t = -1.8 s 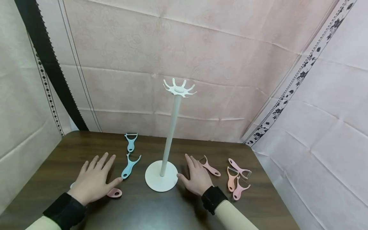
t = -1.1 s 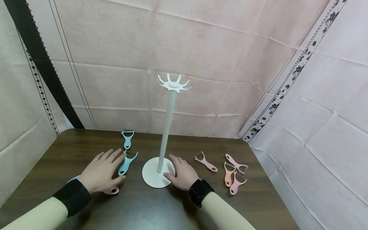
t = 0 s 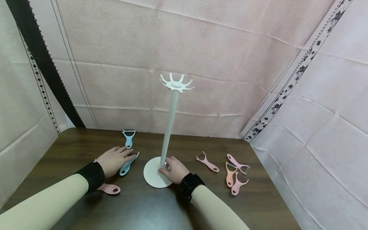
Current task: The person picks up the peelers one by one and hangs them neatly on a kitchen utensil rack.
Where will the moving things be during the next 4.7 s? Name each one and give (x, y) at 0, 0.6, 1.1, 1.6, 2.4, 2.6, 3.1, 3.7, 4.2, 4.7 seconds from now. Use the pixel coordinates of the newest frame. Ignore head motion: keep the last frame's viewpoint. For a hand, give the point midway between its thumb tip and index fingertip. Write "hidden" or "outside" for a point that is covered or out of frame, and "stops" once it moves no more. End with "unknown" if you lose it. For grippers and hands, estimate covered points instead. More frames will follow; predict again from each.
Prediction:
light blue peeler: (127, 166) (129, 166) (129, 166) (131, 166) (134, 161) (135, 157) (136, 139) (149, 86) (162, 76) (164, 73)
left hand: (126, 161) (129, 160) (128, 162) (128, 165) (129, 163) (129, 161) (129, 144) (150, 96) (163, 88) (165, 86)

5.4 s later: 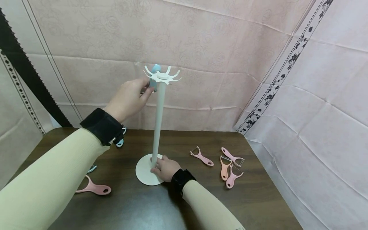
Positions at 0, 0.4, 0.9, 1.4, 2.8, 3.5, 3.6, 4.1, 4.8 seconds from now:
light blue peeler: (121, 141) (121, 141) (121, 141) (121, 141) (120, 142) (121, 150) (122, 151) (126, 151) (124, 143)
left hand: (151, 89) (150, 94) (140, 115) (119, 138) (115, 143) (113, 148) (114, 149) (116, 149) (112, 146)

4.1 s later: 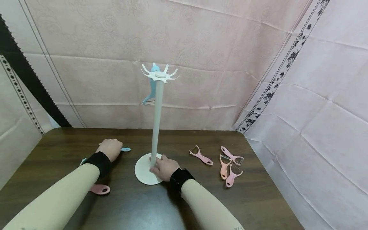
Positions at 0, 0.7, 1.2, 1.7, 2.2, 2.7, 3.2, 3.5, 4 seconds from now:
light blue peeler: (124, 149) (121, 142) (121, 128) (130, 108) (133, 92) (133, 80) (137, 76) (142, 80) (144, 84)
left hand: (115, 148) (111, 146) (116, 132) (127, 113) (129, 99) (131, 88) (136, 85) (139, 89) (143, 96)

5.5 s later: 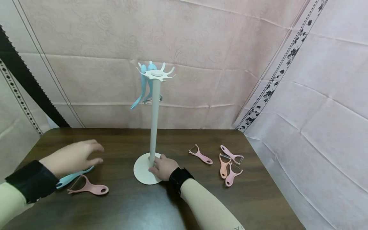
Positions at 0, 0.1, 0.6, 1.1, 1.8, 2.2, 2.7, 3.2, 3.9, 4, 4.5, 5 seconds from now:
pink peeler: (90, 187) (90, 187) (93, 189) (94, 189) (98, 187) (99, 186) (101, 184) (100, 182) (103, 144) (105, 137) (113, 102) (129, 77)
left hand: (102, 157) (101, 168) (92, 189) (91, 190) (93, 189) (94, 188) (94, 188) (92, 186) (95, 150) (97, 142) (107, 110) (121, 87)

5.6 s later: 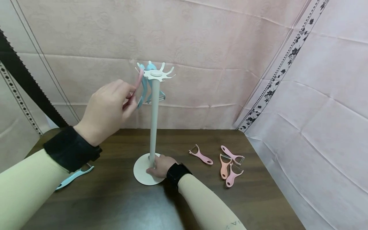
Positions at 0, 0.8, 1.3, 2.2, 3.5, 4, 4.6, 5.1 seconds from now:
pink peeler: (137, 85) (138, 88) (139, 95) stops
light blue peeler: (75, 176) (75, 176) (75, 176) (75, 176) (84, 178) (78, 188) (84, 185) (89, 180)
left hand: (131, 95) (134, 97) (132, 114) (78, 162) (77, 173) (78, 177) (72, 184) (71, 181)

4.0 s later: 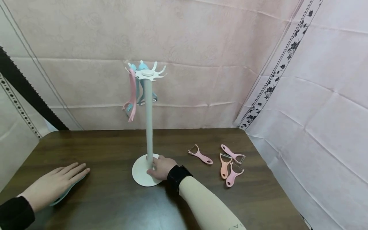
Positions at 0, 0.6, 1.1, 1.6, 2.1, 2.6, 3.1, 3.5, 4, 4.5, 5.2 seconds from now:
light blue peeler: (66, 192) (75, 189) (81, 183) (81, 179) (82, 151) (68, 128) (75, 115) (82, 110) (86, 103) (105, 92) (117, 90)
left hand: (76, 179) (70, 187) (70, 184) (68, 183) (77, 157) (86, 126) (98, 117) (102, 114) (104, 110) (113, 100) (119, 97)

